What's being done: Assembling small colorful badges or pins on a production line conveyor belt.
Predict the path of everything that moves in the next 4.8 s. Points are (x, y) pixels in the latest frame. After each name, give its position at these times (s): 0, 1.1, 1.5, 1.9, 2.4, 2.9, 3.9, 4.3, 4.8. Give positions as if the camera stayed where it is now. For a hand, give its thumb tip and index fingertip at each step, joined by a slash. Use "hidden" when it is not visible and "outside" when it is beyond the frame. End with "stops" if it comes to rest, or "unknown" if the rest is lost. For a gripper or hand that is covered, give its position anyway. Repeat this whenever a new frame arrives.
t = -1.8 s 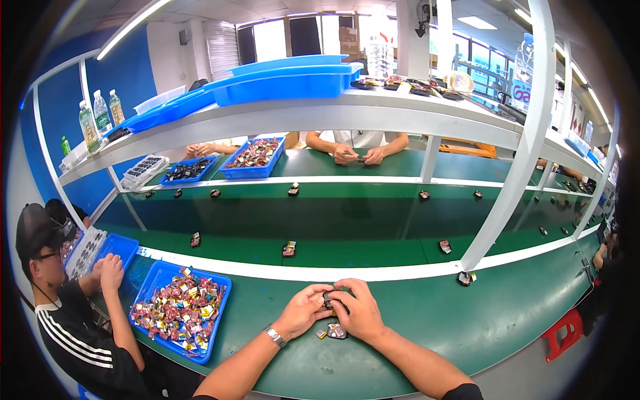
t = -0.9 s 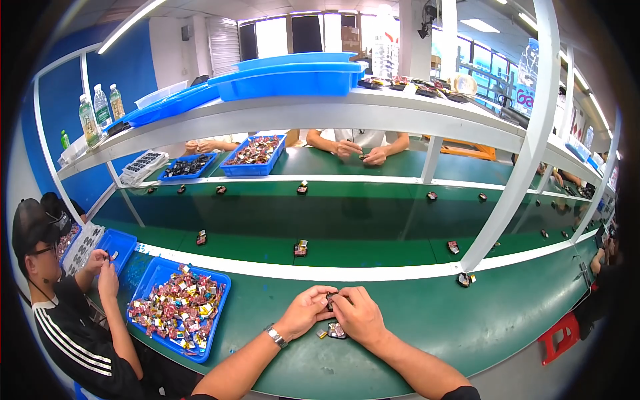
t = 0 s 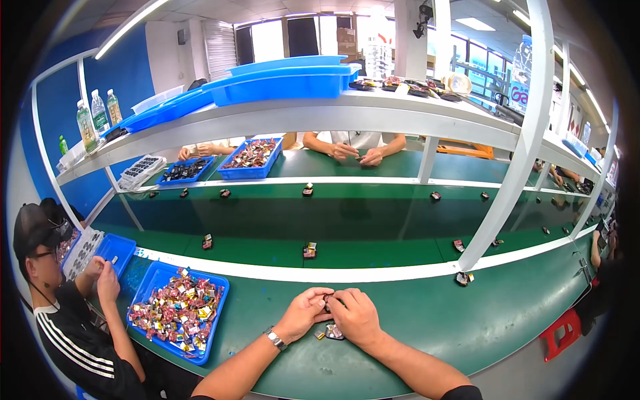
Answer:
small black casing with red circuit board and battery: (328, 303) (423, 243) stops
small black casing with red circuit board and battery: (310, 251) (329, 249) (332, 309) (327, 305) (336, 301) (344, 302) (338, 305) stops
left hand: (323, 301)/(332, 293) (302, 284)/(306, 282) (317, 293)/(327, 298) (322, 299)/(329, 289) (325, 304)/(331, 293) (336, 311)/(342, 296) (327, 310)/(334, 295) stops
right hand: (334, 307)/(332, 300) (321, 257)/(335, 248) (336, 316)/(332, 296) (340, 311)/(335, 299) (335, 314)/(335, 305) (342, 314)/(342, 308) (336, 312)/(335, 306) stops

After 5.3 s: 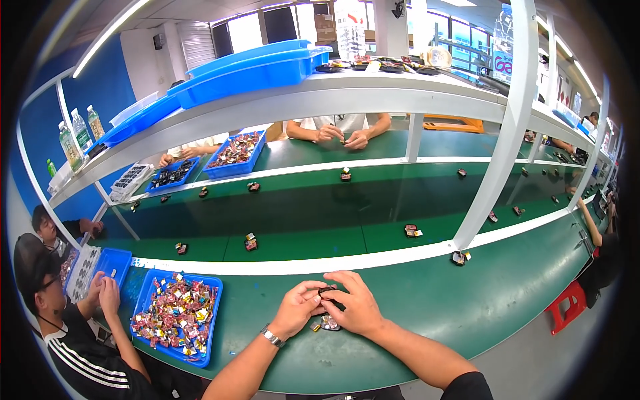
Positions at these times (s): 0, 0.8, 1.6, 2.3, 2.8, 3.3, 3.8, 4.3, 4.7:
small black casing with red circuit board and battery: (328, 294) (322, 295) (321, 297) (321, 296) (321, 296) (321, 296) (317, 291) (317, 252) (324, 251)
right hand: (326, 303)/(325, 294) (333, 299)/(331, 293) (333, 301)/(329, 292) (332, 301)/(328, 293) (332, 300)/(331, 295) (332, 298)/(331, 295) (326, 296)/(324, 288) (333, 258)/(337, 255) (339, 251)/(345, 246)

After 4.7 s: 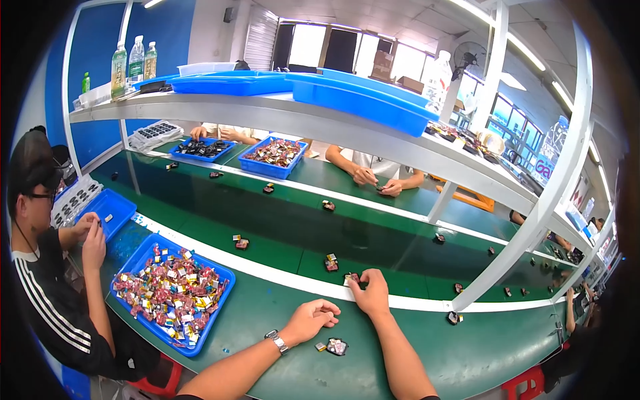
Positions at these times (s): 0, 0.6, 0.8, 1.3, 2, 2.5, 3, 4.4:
small black casing with red circuit board and battery: (353, 280) (361, 281) (364, 281) (365, 282) (393, 272) stops
small black casing with red circuit board and battery: (331, 264) (331, 264) (331, 264) (331, 264) (370, 273) (379, 334) (377, 324) (383, 320)
right hand: (354, 283)/(361, 281) (356, 285)/(360, 279) (356, 284)/(360, 279) (358, 284)/(364, 280) (349, 279)/(362, 269) (346, 335)/(345, 312) (343, 327)/(344, 317) (345, 327)/(345, 323)

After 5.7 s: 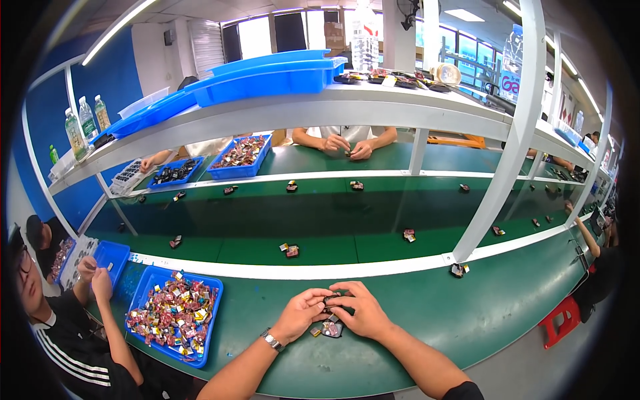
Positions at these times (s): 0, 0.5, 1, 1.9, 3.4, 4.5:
small black casing with red circuit board and battery: (333, 301) (331, 300) (330, 300) (327, 300) (327, 301) (407, 240)
small black casing with red circuit board and battery: (291, 251) (291, 251) (291, 251) (291, 251) (291, 251) (348, 245)
left hand: (323, 304)/(330, 294) (321, 302)/(326, 293) (318, 301)/(325, 291) (322, 299)/(328, 290) (322, 300)/(328, 292) (309, 287)/(314, 286)
right hand: (334, 311)/(329, 303) (330, 310)/(326, 301) (330, 310)/(327, 300) (334, 304)/(332, 298) (332, 307)/(332, 300) (353, 253)/(366, 241)

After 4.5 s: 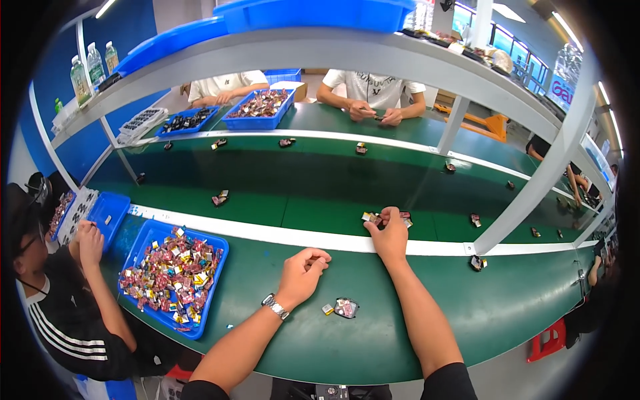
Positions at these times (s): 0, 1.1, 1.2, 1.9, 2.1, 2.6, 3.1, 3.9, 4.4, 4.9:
small black casing with red circuit board and battery: (375, 219) (347, 279) (347, 279) (351, 281) (352, 284) (356, 281) (357, 281) (360, 284) (350, 279) (344, 279)
left hand: (322, 259)/(327, 258) (333, 277)/(340, 265) (334, 278)/(341, 266) (336, 284)/(345, 267) (334, 283)/(343, 268) (334, 279)/(341, 268) (331, 277)/(340, 268) (332, 278)/(338, 269) (332, 275)/(338, 263) (331, 276)/(338, 263)
right hand: (370, 226)/(386, 216) (348, 286)/(346, 277) (348, 287)/(346, 278) (346, 285)/(345, 280) (343, 292)/(342, 284) (343, 287)/(342, 281) (341, 287)/(338, 280) (341, 289)/(341, 279) (339, 291)/(338, 275) (345, 285)/(344, 275)

